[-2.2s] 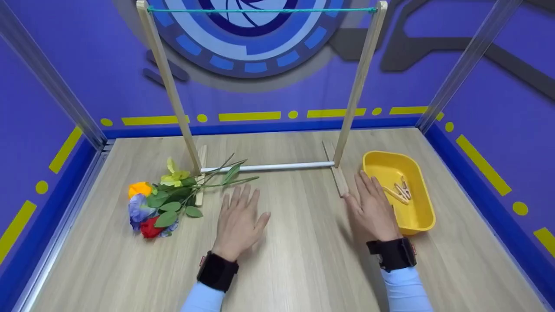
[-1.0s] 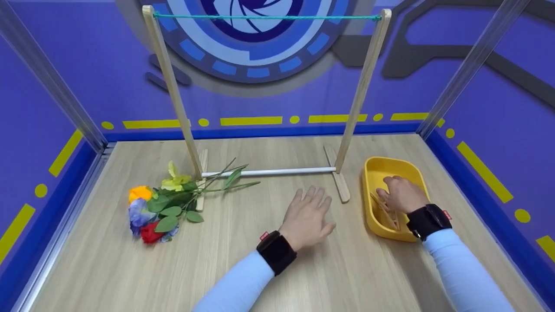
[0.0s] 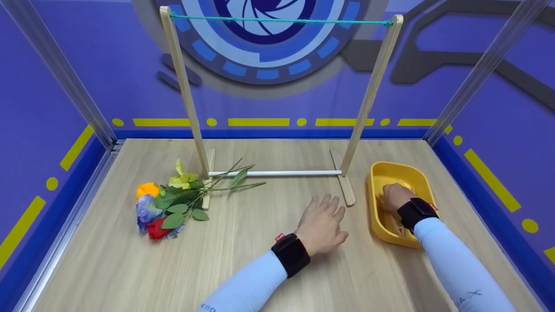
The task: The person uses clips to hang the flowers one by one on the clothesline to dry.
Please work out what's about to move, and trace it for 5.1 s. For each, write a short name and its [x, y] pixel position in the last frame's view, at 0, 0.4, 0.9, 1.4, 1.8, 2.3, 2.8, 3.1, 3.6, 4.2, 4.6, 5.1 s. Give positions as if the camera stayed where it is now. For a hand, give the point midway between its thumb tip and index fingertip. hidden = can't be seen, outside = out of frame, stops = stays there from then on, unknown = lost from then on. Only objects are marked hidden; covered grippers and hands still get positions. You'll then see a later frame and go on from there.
beige clothes clip with hook: hidden hidden [378, 174] [343, 193] [317, 204] [304, 210] [299, 208] [300, 212] [302, 213] [302, 209] [306, 206] [310, 203]
left hand: [348, 222] [337, 217] [311, 212] [302, 216] [302, 219] [300, 223] [297, 217] [298, 221] [302, 221] [300, 221] [285, 216] [247, 197]
right hand: [385, 204] [389, 199] [383, 185] [343, 197] [317, 206] [305, 213] [307, 211] [305, 213] [306, 217] [306, 212] [308, 211] [311, 209]

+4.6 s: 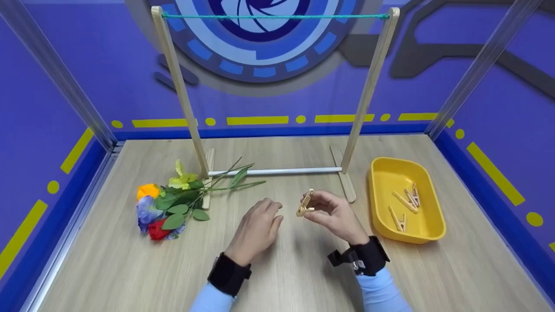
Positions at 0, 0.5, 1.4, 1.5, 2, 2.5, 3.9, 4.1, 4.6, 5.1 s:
orange rose with leafy stem: [174, 191] [174, 191] [175, 193] [175, 194] [174, 183] [173, 176] [245, 215] [249, 220] [251, 224] [253, 224]
beige clothes clip with hook: [305, 205] [309, 202] [311, 201] [311, 201] [311, 201] [311, 201] [330, 192] stops
left hand: [285, 215] [246, 196] [227, 195] [226, 195] [219, 183] [223, 173] [287, 219] [291, 224] [294, 229] [299, 227]
right hand: [307, 210] [311, 207] [312, 207] [312, 207] [313, 207] [313, 207] [331, 198] stops

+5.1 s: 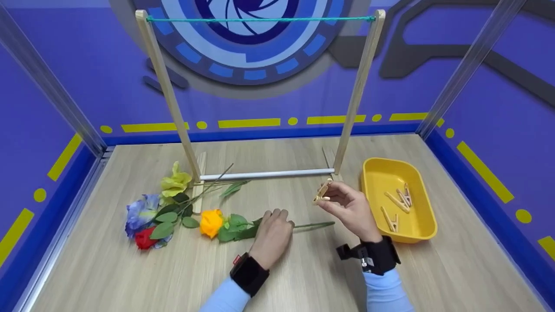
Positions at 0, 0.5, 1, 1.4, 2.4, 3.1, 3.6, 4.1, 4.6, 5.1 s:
orange rose with leafy stem: [245, 228] [244, 235] [262, 237] [289, 225] [290, 224] [286, 222] [286, 222] [281, 218] [267, 208] [255, 199]
left hand: [292, 229] [296, 212] [279, 199] [265, 202] [260, 229] [256, 228] [245, 231] [239, 217] [230, 195] [217, 178]

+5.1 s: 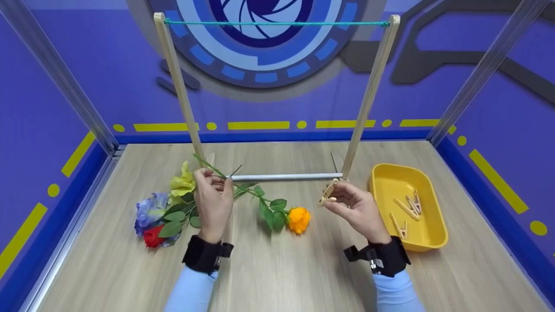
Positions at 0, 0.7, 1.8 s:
orange rose with leafy stem: [264, 201] [244, 183] [224, 138]
beige clothes clip with hook: [328, 193] [313, 149] [250, 29]
left hand: [226, 179] [229, 153] [220, 97]
right hand: [329, 201] [313, 159] [248, 38]

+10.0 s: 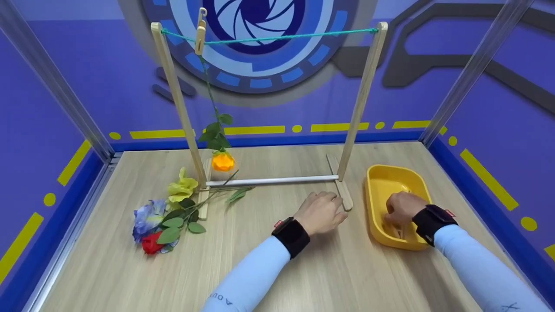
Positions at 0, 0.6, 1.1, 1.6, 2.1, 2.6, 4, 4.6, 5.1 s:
beige clothes clip with hook: [398, 228] [401, 229] [391, 209] [380, 188] [337, 191] [312, 197] [297, 205] stops
left hand: [346, 209] [350, 215] [345, 212] [334, 208] [321, 203] [304, 208] [297, 216] stops
right hand: [389, 221] [393, 224] [392, 213] [377, 187] [339, 187] [316, 193] [303, 207] stops

